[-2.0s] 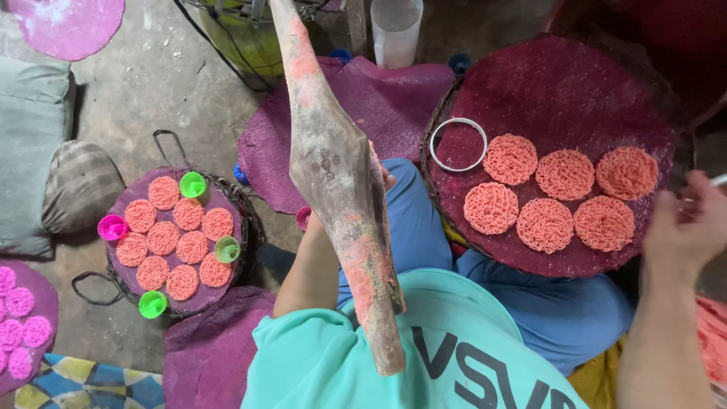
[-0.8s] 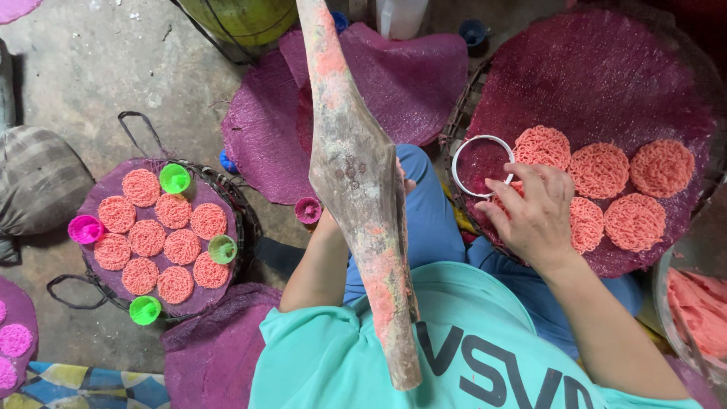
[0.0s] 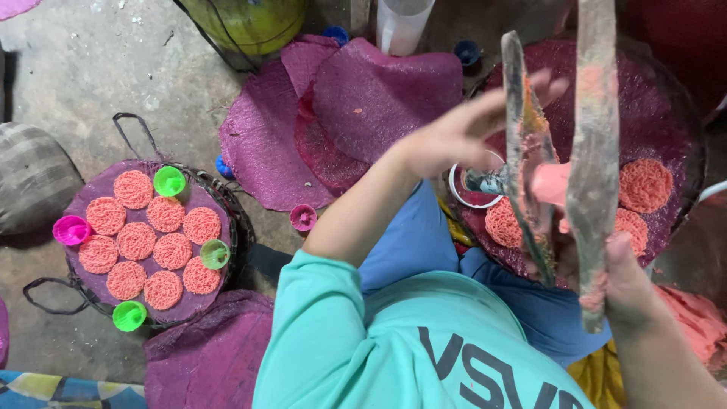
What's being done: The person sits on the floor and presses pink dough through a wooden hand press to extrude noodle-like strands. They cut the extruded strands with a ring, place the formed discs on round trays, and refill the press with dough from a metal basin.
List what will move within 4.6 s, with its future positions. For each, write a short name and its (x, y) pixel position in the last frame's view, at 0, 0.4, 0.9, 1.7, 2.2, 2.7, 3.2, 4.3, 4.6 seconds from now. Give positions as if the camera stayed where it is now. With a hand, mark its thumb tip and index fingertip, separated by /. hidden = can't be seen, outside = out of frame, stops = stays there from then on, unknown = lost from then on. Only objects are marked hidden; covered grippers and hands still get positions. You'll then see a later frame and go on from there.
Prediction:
wooden press plunger half: (593, 170) (572, 158) (529, 141) (527, 160) (588, 145) (336, 168) (336, 172) (334, 191) (335, 187)
wooden press barrel half: (526, 170) (523, 176) (491, 148) (491, 155) (549, 162) (380, 230) (369, 236) (376, 250) (375, 247)
white cutting ring: (476, 181) (476, 181) (476, 181) (476, 181) (476, 181) (476, 181) (487, 245) (527, 266) (513, 245)
round woven tray with maroon mat: (579, 159) (579, 159) (579, 159) (579, 159) (579, 159) (579, 159) (549, 179) (541, 173) (541, 173)
left hand: (496, 153)/(552, 78) (449, 13)/outside outside (436, 15)/(496, 16) (517, 121)/(543, 86) (356, 161)/(385, 139) (351, 161)/(389, 146) (355, 192)/(384, 167) (354, 194)/(382, 168)
right hand: (617, 236)/(551, 221) (614, 190)/(569, 202) (570, 177)/(544, 207) (563, 202)/(553, 228) (612, 214)/(556, 213) (614, 299)/(596, 274) (663, 225)/(622, 197) (551, 272)/(558, 276) (542, 252)/(549, 256)

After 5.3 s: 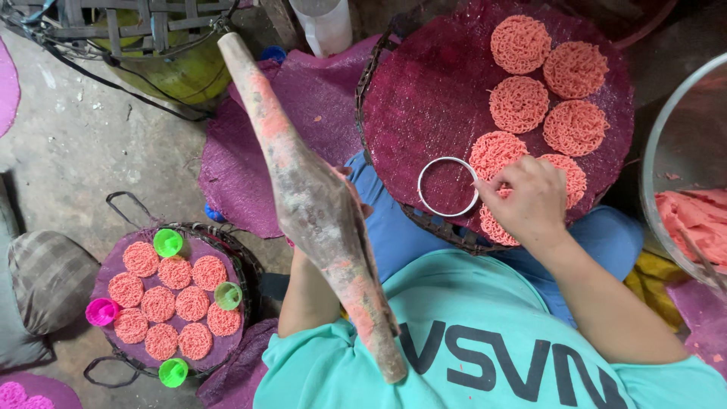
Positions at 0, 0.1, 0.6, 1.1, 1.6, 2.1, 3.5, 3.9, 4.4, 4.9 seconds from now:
wooden press plunger half: (312, 204) (350, 185) outside outside (649, 173) (615, 197) (607, 189) (596, 206) (626, 198) (605, 224)
wooden press barrel half: (366, 244) (397, 236) (601, 179) (517, 173) (492, 135) (494, 155) (659, 180) (648, 183) (676, 179) (649, 166)
wooden-handled dough spatula: (702, 259) (702, 259) (702, 259) (702, 259) (677, 253) outside outside outside outside outside
lump of pink dough: (693, 225) (693, 225) (693, 225) (693, 225) (693, 225) (715, 229) outside outside outside outside
left hand: (330, 212)/(345, 168) (378, 204)/(376, 156) (536, 194)/(551, 173) (558, 162)/(554, 135) (532, 118)/(546, 98) (537, 188)/(544, 131) (658, 191)/(682, 150) (656, 183)/(659, 153) (677, 188)/(690, 145) (665, 168)/(657, 131)
right hand: (480, 181)/(496, 186) (493, 166)/(517, 152) (635, 224)/(714, 179) outside (662, 238)/(663, 246) (715, 238)/(711, 253) outside outside outside outside

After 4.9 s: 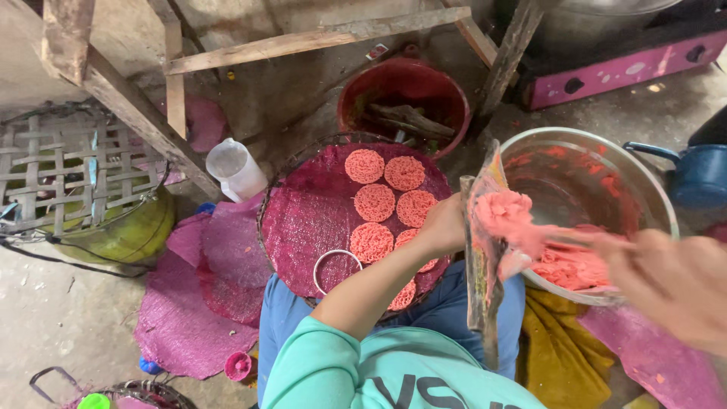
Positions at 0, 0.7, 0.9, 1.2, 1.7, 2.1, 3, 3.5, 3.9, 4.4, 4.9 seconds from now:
wooden press plunger half: (479, 278) (473, 267) (480, 274) (479, 272) (474, 261) (485, 287) (510, 260) (492, 263) (458, 246) (389, 270) (406, 193)
wooden press barrel half: (485, 227) (493, 227) (467, 218) (452, 206) (500, 233) (479, 235) (487, 216) (470, 208) (411, 180) (260, 215) (311, 253)
wooden-handled dough spatula: (574, 239) (571, 237) (642, 209) (613, 223) (621, 225) (535, 248) (572, 213) (563, 205) (561, 253) (555, 277) (555, 277)
lump of pink dough: (528, 233) (537, 238) (553, 212) (541, 222) (555, 236) (512, 230) (513, 201) (511, 173) (513, 225) (563, 252) (563, 252)
left hand: (491, 226)/(481, 204) (495, 230)/(488, 208) (474, 217)/(464, 189) (467, 219)/(465, 197) (500, 244)/(495, 215) (484, 234)/(477, 214) (486, 207)/(473, 181) (472, 205)/(467, 184) (422, 175)/(434, 166) (291, 235)/(295, 215) (330, 260)/(325, 225)
right hand: (623, 254)/(610, 227) (624, 255)/(624, 224) (654, 225)/(653, 195) (641, 237)/(638, 213) (628, 222)/(612, 208) (571, 261)/(560, 230) (592, 243)/(612, 236) (561, 232)/(574, 220) (579, 266)/(583, 256) (474, 263)/(411, 276) (408, 240)/(406, 175)

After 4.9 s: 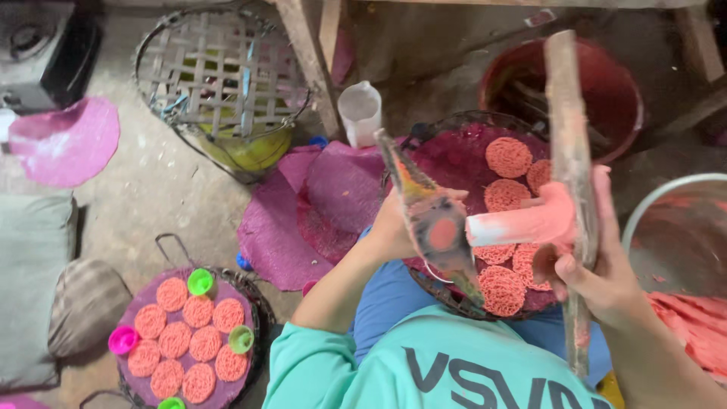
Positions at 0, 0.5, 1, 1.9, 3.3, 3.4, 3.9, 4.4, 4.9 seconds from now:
wooden press plunger half: (571, 210) (525, 201) (504, 221) (534, 242) (517, 249) (536, 226) (372, 238) stops
wooden press barrel half: (437, 231) (465, 232) (455, 233) (494, 263) (489, 268) (504, 243) (426, 315) stops
white cutting ring: (441, 270) (441, 270) (441, 270) (441, 270) (441, 270) (441, 270) (455, 264) (465, 233) (470, 205)
left hand: (454, 244)/(461, 210) (479, 248)/(483, 216) (464, 252)/(461, 191) (410, 154)/(452, 143) (399, 163)/(443, 149) (421, 192)/(457, 153) (387, 244)/(383, 212) (371, 235)/(375, 205) (390, 251)/(379, 208)
right hand: (561, 262)/(572, 187) (506, 292)/(540, 237) (543, 302)/(507, 249) (582, 282)/(544, 292) (568, 298)/(543, 291) (569, 284)/(536, 276) (484, 266)/(494, 267) (496, 238)/(501, 238) (500, 214)/(505, 214)

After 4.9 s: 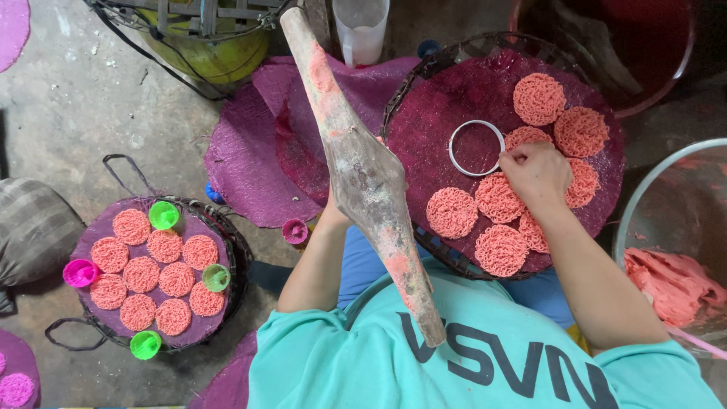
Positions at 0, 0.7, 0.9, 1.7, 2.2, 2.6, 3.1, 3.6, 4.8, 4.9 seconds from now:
wooden press plunger half: (366, 182) (523, 125) (543, 127) (521, 104) (523, 140) (548, 79) outside outside (566, 178) (563, 177)
wooden press barrel half: (423, 267) (479, 129) (495, 142) (483, 110) (488, 137) (510, 82) (720, 142) (529, 185) (432, 138) (436, 135)
wooden-handled dough spatula: (645, 303) (645, 303) (645, 303) (645, 303) (645, 303) (645, 303) (645, 303) (645, 303) (689, 310) (693, 310)
left hand: (385, 197)/(375, 144) (470, 139)/(485, 80) outside outside (422, 2)/(473, 9) outside (684, 142)/(686, 118) (521, 214)/(555, 192) (447, 178)/(459, 140) (450, 179)/(461, 142)
right hand: (505, 159)/(510, 160) (565, 179)/(502, 185) (593, 165)/(533, 173) (562, 133)/(546, 173) (567, 165)/(561, 201) (579, 130)/(552, 163) outside outside (681, 305)/(670, 308) (694, 313)/(680, 316)

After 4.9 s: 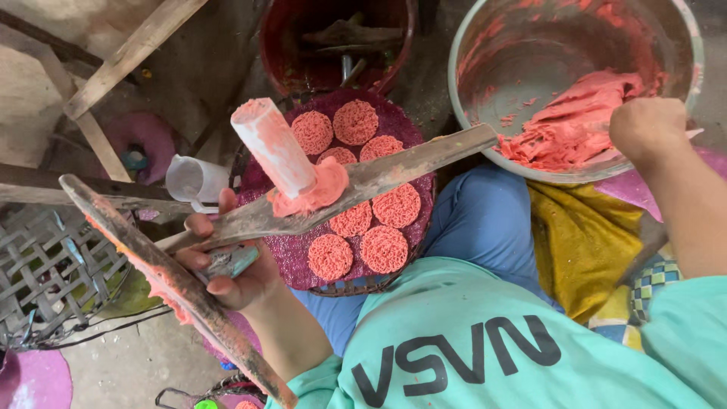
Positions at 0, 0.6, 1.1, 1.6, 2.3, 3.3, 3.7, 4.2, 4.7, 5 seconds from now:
wooden press plunger half: (318, 193) (343, 197) (381, 193) (446, 161) (445, 158) (479, 182) (423, 96) (456, 159) (460, 179) (439, 148)
wooden press barrel half: (170, 284) (195, 270) (231, 264) (395, 130) (455, 119) (436, 128) (457, 117) (478, 126) (415, 117) (453, 121)
wooden-handled dough spatula: (602, 125) (601, 147) (536, 153) (593, 74) (519, 110) (539, 117) (628, 63) (543, 124) (606, 68) (615, 67)
lump of pink dough: (574, 123) (573, 124) (581, 117) (514, 35) (439, 140) (459, 136) (484, 105) (479, 147) (435, 111) (468, 113)
left hand: (219, 288)/(207, 260) (236, 277)/(229, 245) (279, 259)/(267, 218) (417, 135)/(405, 103) (457, 116)/(446, 93) (450, 125)/(436, 95) (466, 124)/(451, 97) (476, 125)/(468, 98) (431, 117)/(428, 95) (453, 121)/(441, 93)
right hand: (621, 118)/(621, 127) (587, 156)/(604, 152) (552, 157)/(558, 154) (624, 101)/(604, 97) (602, 117)/(582, 96) (625, 152)/(612, 124) (691, 82)/(657, 100) (629, 159)/(592, 115) (644, 86)/(654, 41) (655, 70)/(643, 43)

